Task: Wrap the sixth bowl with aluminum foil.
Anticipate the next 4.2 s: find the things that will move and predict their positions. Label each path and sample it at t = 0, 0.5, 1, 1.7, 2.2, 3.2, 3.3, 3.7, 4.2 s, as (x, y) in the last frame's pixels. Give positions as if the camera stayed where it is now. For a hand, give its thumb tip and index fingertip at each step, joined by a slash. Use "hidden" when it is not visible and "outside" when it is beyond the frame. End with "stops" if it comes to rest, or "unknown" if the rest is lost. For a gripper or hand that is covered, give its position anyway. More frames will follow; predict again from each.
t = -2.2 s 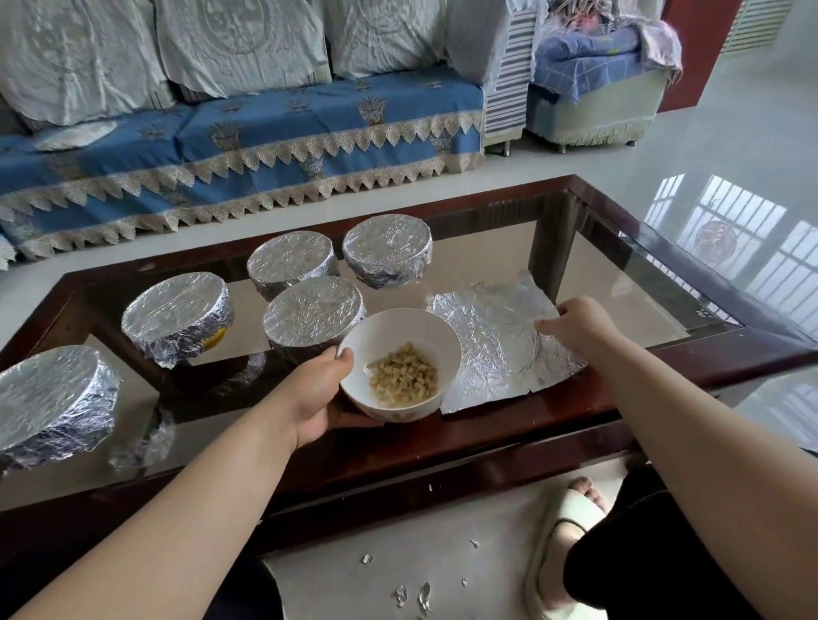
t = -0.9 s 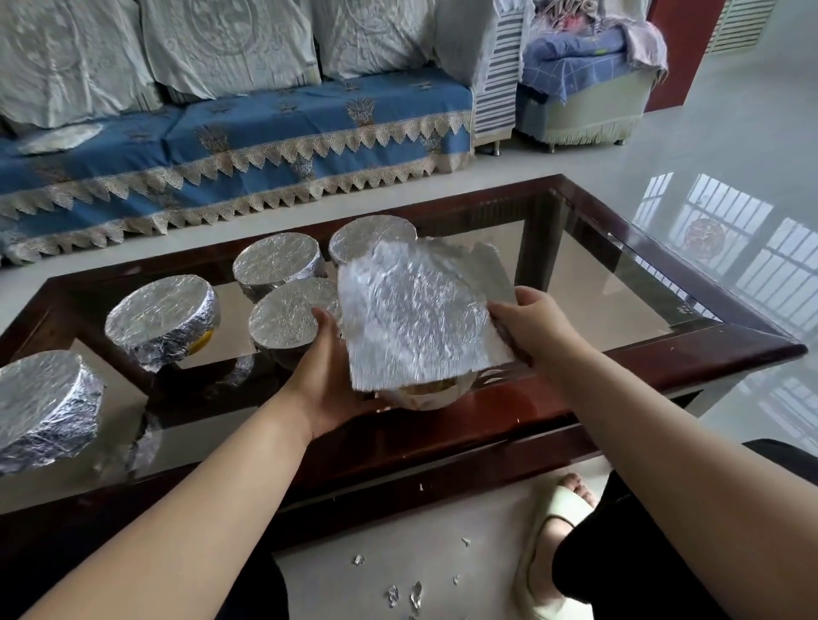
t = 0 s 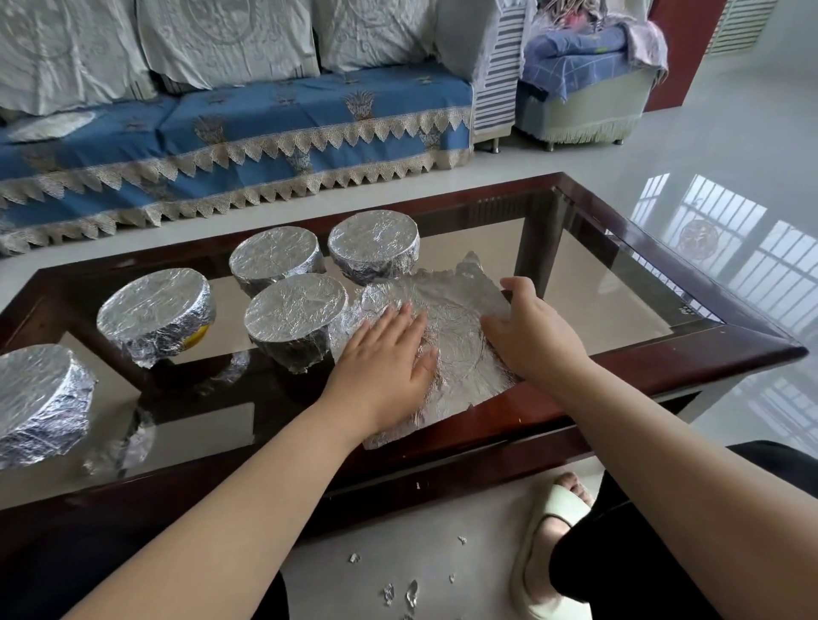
left hand: (433, 343)/(424, 300) (428, 341)/(419, 295) (427, 341)/(417, 294) (428, 325)/(423, 284) (433, 334)/(423, 292) (430, 318)/(424, 295) (437, 333)/(421, 298) (440, 402)/(414, 306) (440, 399)/(407, 301)
right hand: (489, 311)/(505, 275) (432, 335)/(429, 293) (435, 339)/(436, 293) (429, 324)/(425, 282) (431, 313)/(424, 291) (427, 400)/(424, 335) (428, 400)/(425, 335) (434, 403)/(430, 339) (430, 384)/(442, 328)

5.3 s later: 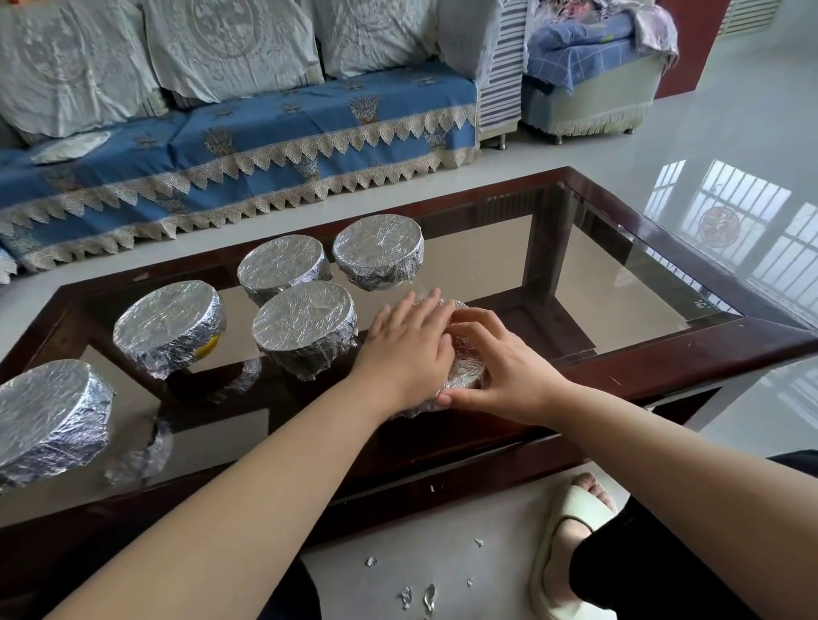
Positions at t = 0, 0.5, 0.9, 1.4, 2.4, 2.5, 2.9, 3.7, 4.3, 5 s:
white bowl with food: (437, 359) (436, 357) (434, 357) (433, 356) (426, 352) (421, 353) (411, 353) (407, 352) (408, 359) (386, 359)
aluminum foil sheet: (441, 354) (439, 352) (435, 351) (435, 350) (428, 346) (423, 347) (413, 347) (409, 346) (408, 350) (386, 351)
foil-covered bowl: (305, 326) (305, 326) (305, 326) (305, 326) (305, 326) (305, 326) (305, 326) (305, 326) (308, 325) (260, 344)
left hand: (445, 331)/(449, 290) (478, 351)/(466, 304) (481, 357)/(467, 305) (480, 354)/(466, 305) (472, 347)/(455, 301) (468, 346)/(448, 302) (458, 339)/(431, 299) (452, 338)/(430, 298) (268, 312)/(252, 338) (235, 356)/(237, 365)
right hand: (439, 396)/(440, 328) (461, 313)/(474, 317) (471, 310)/(471, 340) (478, 310)/(463, 326) (484, 339)/(465, 338) (472, 339)/(456, 338) (473, 300)/(459, 316) (459, 307)/(464, 338) (422, 317)/(431, 340) (399, 323)/(408, 343)

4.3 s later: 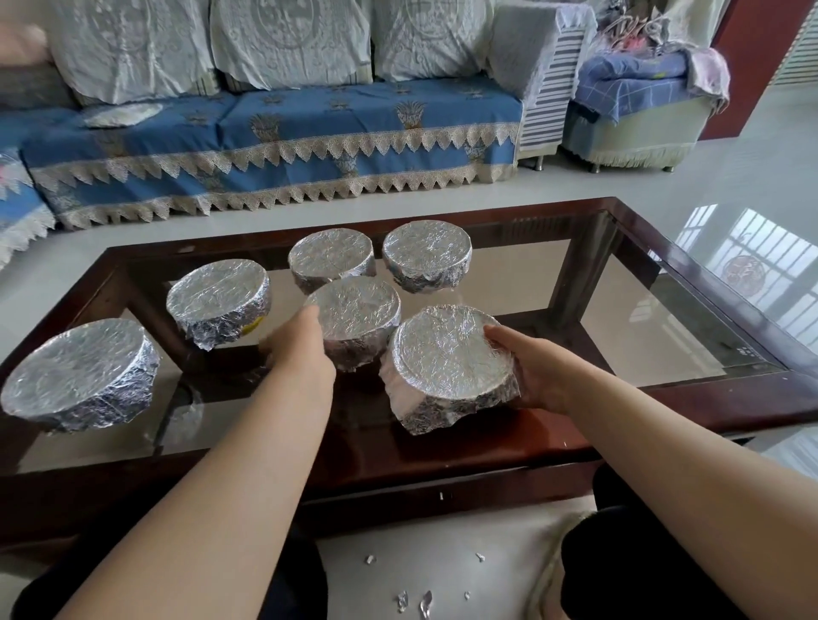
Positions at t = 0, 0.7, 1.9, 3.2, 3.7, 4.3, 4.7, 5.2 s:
white bowl with food: (451, 364) (430, 362) (384, 362) (387, 365) (389, 363) (392, 368) (390, 368) (399, 366)
aluminum foil sheet: (451, 355) (430, 354) (389, 355) (389, 358) (390, 356) (394, 361) (391, 361) (401, 359)
foil-covered bowl: (354, 318) (305, 330) (266, 347) stops
left hand: (321, 301)/(299, 323) (283, 338)/(282, 347) (401, 320)/(398, 282) (449, 361)/(424, 303) (450, 357)/(419, 303) (452, 363)/(413, 305) (458, 367)/(414, 309) (470, 363)/(424, 308)
right hand: (473, 326)/(472, 349) (449, 328)/(450, 349) (422, 312)/(436, 339) (435, 333)/(433, 357) (432, 338)/(433, 349) (426, 321)/(436, 340) (454, 326)/(447, 361) (451, 325)/(454, 351)

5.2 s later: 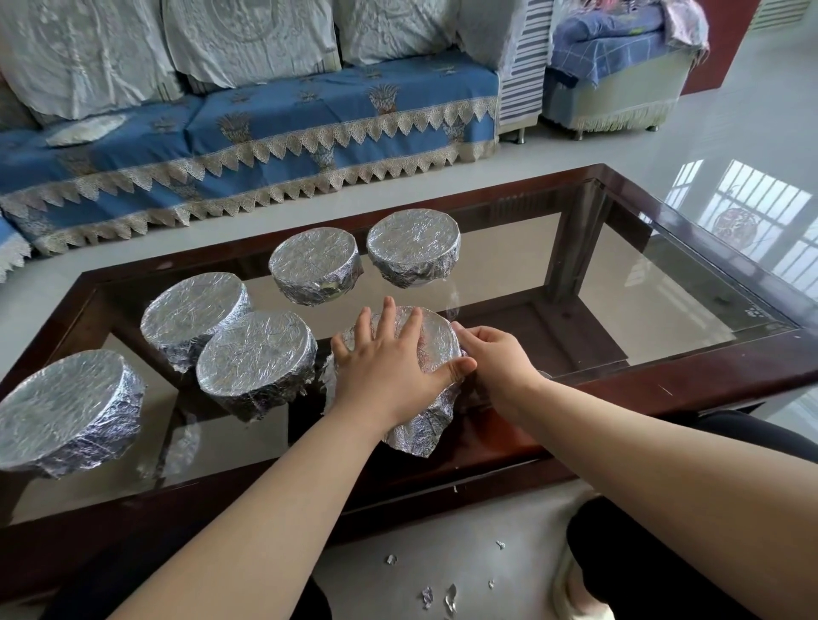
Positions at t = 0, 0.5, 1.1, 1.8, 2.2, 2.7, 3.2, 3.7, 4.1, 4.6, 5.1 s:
left hand: (470, 360)/(416, 304) (469, 359)/(417, 303) (465, 339)/(406, 300) (466, 371)/(422, 307) (466, 368)/(422, 309) (468, 367)/(420, 307) (463, 346)/(416, 306) (466, 378)/(425, 311) (470, 379)/(426, 312) (467, 370)/(414, 310) (457, 373)/(405, 314)
right hand: (447, 319)/(452, 346) (431, 339)/(438, 348) (448, 310)/(454, 346) (446, 320)/(454, 344) (453, 318)/(470, 344) (450, 338)/(444, 335) (446, 323)/(447, 328) (450, 327)/(447, 334) (445, 332)/(438, 328) (456, 326)/(441, 326) (433, 331)/(433, 323)

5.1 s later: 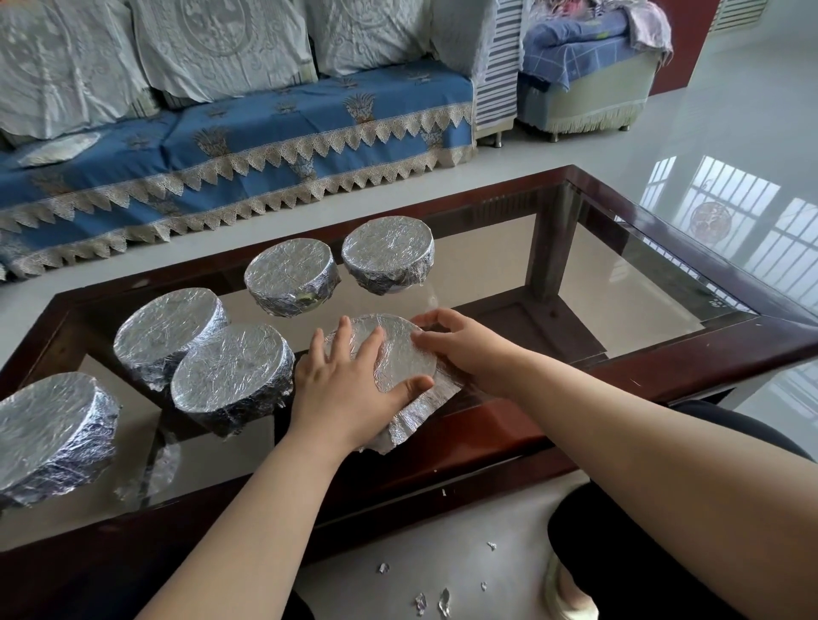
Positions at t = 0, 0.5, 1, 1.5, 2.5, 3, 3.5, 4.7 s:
left hand: (428, 377)/(379, 321) (428, 374)/(378, 321) (428, 374)/(378, 321) (429, 376)/(379, 321) (427, 364)/(366, 316) (428, 364)/(367, 317) (428, 362)/(369, 319) (414, 360)/(383, 314)
right hand: (408, 336)/(408, 328) (418, 335)/(414, 337) (416, 331)/(413, 339) (417, 336)/(421, 330) (422, 335)/(409, 344) (426, 331)/(428, 362) (426, 335)/(423, 344) (421, 332)/(407, 341)

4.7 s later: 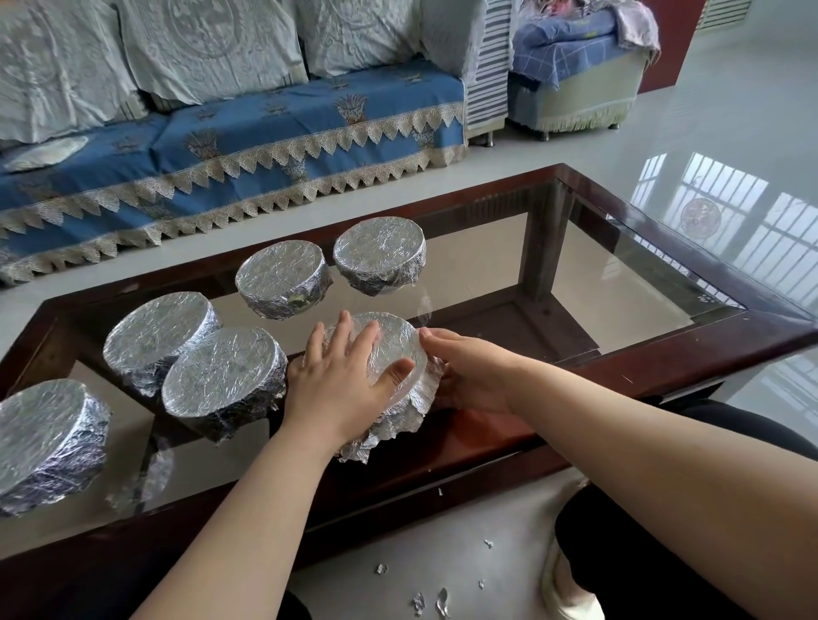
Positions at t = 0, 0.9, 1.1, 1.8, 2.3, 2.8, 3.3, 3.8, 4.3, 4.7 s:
left hand: (406, 360)/(375, 315) (410, 362)/(374, 315) (411, 362)/(373, 315) (412, 361)/(371, 315) (414, 360)/(373, 315) (408, 347)/(363, 314) (405, 342)/(360, 317) (404, 341)/(359, 316) (405, 340)/(358, 317) (399, 336)/(359, 317)
right hand: (413, 332)/(399, 341) (415, 336)/(404, 348) (417, 333)/(405, 350) (410, 330)/(411, 349) (407, 340)/(407, 353) (433, 318)/(418, 350) (415, 335)/(401, 355) (412, 337)/(402, 351) (430, 356)/(413, 343) (420, 336)/(415, 343)

